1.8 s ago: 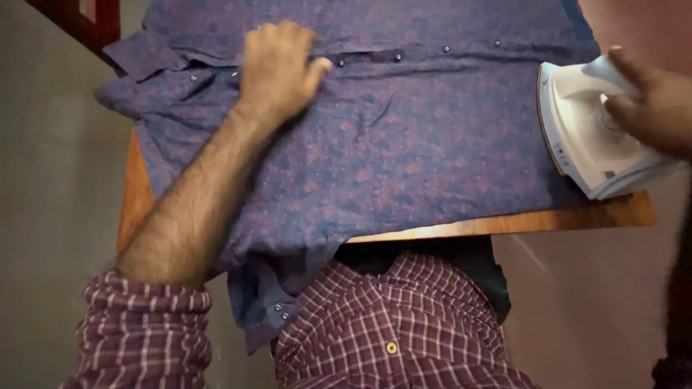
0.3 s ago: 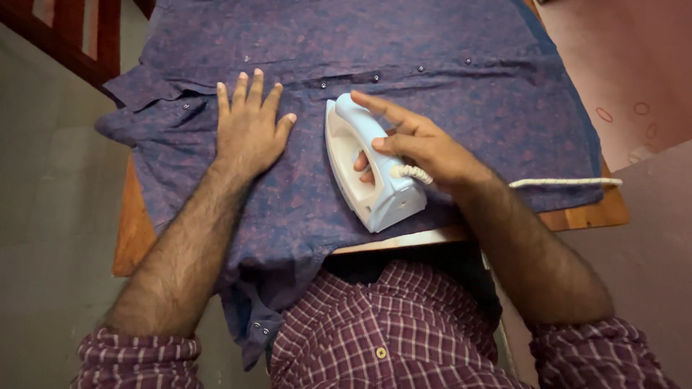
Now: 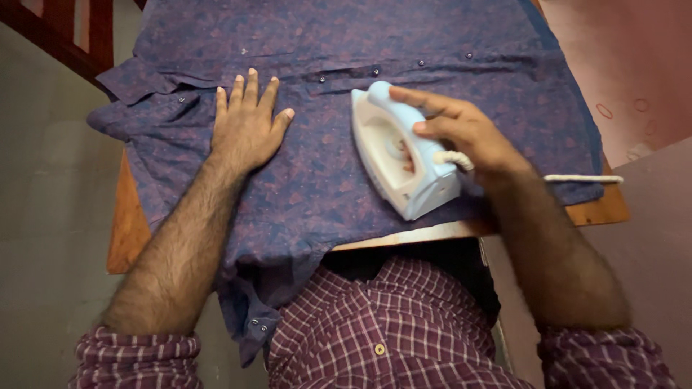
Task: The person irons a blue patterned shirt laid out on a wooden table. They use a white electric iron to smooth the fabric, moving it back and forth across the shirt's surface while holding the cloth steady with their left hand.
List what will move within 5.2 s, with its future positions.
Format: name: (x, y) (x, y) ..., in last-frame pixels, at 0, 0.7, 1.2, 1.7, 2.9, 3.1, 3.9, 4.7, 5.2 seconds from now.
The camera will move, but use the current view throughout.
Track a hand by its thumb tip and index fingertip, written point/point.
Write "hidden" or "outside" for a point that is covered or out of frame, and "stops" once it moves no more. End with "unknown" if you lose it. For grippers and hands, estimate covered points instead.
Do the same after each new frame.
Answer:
white and light blue electric iron: (402, 151) (551, 114) (578, 118) (501, 125) (268, 161) (269, 163) (327, 150) (448, 133) (489, 134)
left hand: (292, 113)/(272, 78) (294, 115)/(272, 77) (303, 113)/(283, 68) (517, 299)/(529, 263) (192, 82)/(188, 67) (186, 103)/(170, 94) (182, 91)/(163, 76) unknown
right hand: (418, 133)/(395, 93) (590, 92)/(578, 59) (636, 92)/(616, 63) (550, 100)/(526, 57) (267, 151)/(252, 100) (261, 153)/(243, 104) (322, 131)/(308, 92) (464, 115)/(453, 71) (514, 113)/(511, 70)

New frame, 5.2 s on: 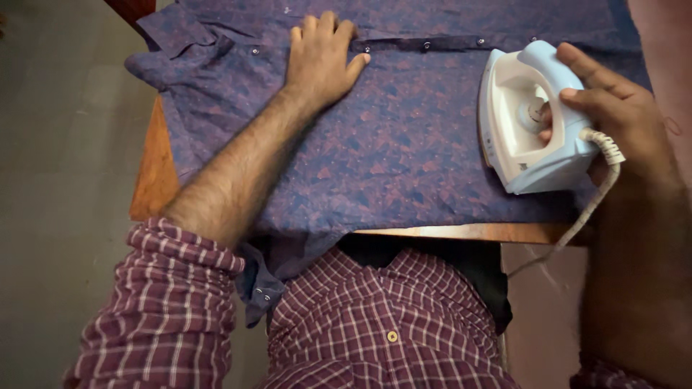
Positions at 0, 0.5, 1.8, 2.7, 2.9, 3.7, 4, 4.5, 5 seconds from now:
white and light blue electric iron: (535, 119) (643, 128) (473, 116) (635, 120) (620, 117) (507, 116) (591, 114) (568, 71) (441, 59)
left hand: (366, 58)/(350, 31) (356, 48)/(340, 46) (299, 33)/(308, 21) (307, 39)/(311, 26) (309, 41)/(311, 27) (309, 44)/(311, 30) stops
right hand: (569, 98)/(570, 52) (671, 103)/(678, 63) (494, 91)/(483, 58) outside/(689, 67) (679, 90)/(671, 58) (536, 86)/(530, 54) (636, 81)/(637, 53) (610, 74)/(670, 19) (419, 137)/(496, 40)

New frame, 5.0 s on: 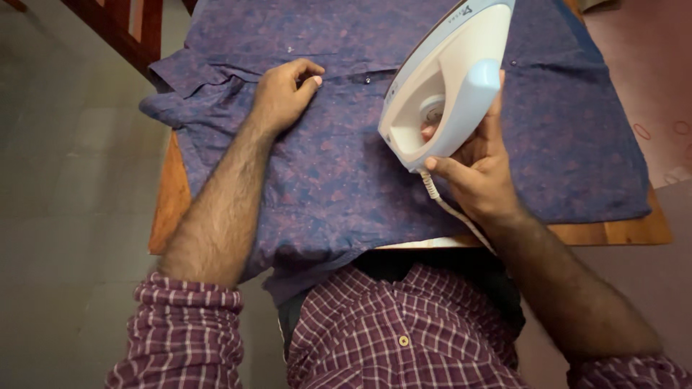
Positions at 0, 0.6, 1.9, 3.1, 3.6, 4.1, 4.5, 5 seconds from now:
white and light blue electric iron: (446, 92) (442, 88) (415, 149) (560, 90) (428, 103) (425, 117) stops
left hand: (318, 80)/(319, 70) (303, 70)/(279, 45) (312, 79)/(273, 46) (310, 84)/(270, 49) (311, 84)/(271, 48) (301, 75)/(281, 55) (309, 88)/(297, 81) (307, 83)/(291, 78)
right hand: (430, 163)/(495, 72) (429, 166)/(472, 81) (426, 119)/(414, 93) (584, 130)/(662, 40) (415, 182)/(493, 110) (441, 194)/(507, 107) (467, 69)/(461, 51) (450, 78)/(457, 65)

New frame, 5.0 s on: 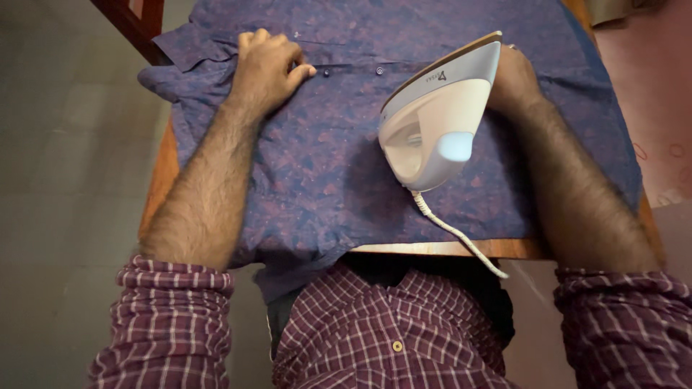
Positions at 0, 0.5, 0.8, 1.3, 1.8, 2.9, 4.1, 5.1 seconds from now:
white and light blue electric iron: (437, 119) (437, 119) (437, 119) (437, 119) (437, 119) (429, 117) (338, 169) (535, 143)
left hand: (315, 71)/(298, 64) (311, 69)/(297, 66) (309, 68)/(296, 66) (315, 75)/(297, 65) (288, 65)/(267, 61) (290, 77)/(257, 35) (312, 73)/(284, 22) (330, 86)/(324, 58)
right hand: (460, 79)/(468, 67) (459, 72)/(466, 63) (485, 70)/(505, 57) (550, 76)/(572, 65) (572, 66)/(585, 65) (432, 185)/(428, 155) (339, 141)/(317, 127) (580, 117)/(559, 102)

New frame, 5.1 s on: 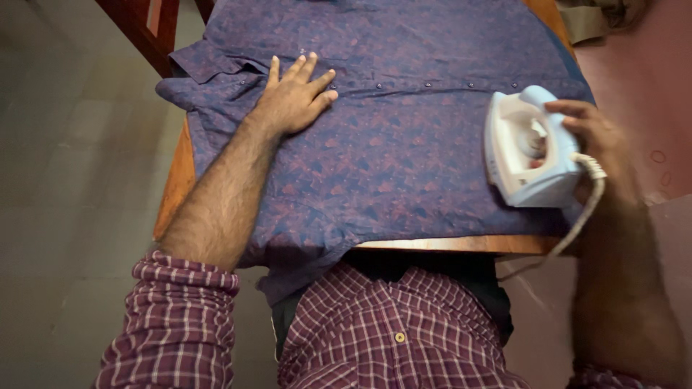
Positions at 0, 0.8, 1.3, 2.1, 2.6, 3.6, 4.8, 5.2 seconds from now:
white and light blue electric iron: (530, 148) (597, 159) (374, 156) (481, 149) (596, 150) (375, 174) (589, 162) (434, 142)
left hand: (335, 96)/(328, 70) (328, 91)/(293, 47) (323, 82)/(308, 45) (315, 93)/(321, 76) (311, 89)/(320, 77) (307, 88)/(313, 70) (307, 86)/(297, 63) (307, 86)/(296, 63)
right hand: (571, 122)/(550, 109) (640, 151)/(640, 125) (399, 142)/(382, 114) (509, 126)/(492, 111) (644, 130)/(629, 112) (395, 152)/(377, 125) (637, 143)/(629, 120) (463, 127)/(452, 98)

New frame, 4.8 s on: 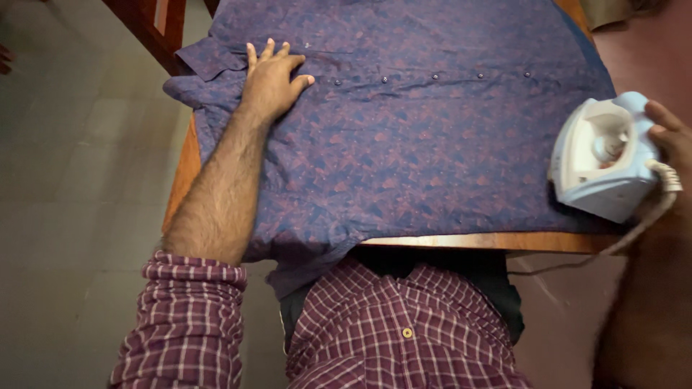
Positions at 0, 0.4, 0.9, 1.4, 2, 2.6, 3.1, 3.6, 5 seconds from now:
white and light blue electric iron: (603, 157) (441, 137) (368, 156) (513, 152) (610, 162) (361, 157) (434, 157) (580, 161) (472, 155)
right hand: (655, 136)/(646, 112) (470, 121)/(459, 92) (380, 131)/(359, 112) (554, 127)/(533, 110) (662, 139)/(649, 118) (381, 130)/(361, 112) (458, 131)/(441, 113) (634, 137)/(613, 120) (501, 130)/(486, 110)

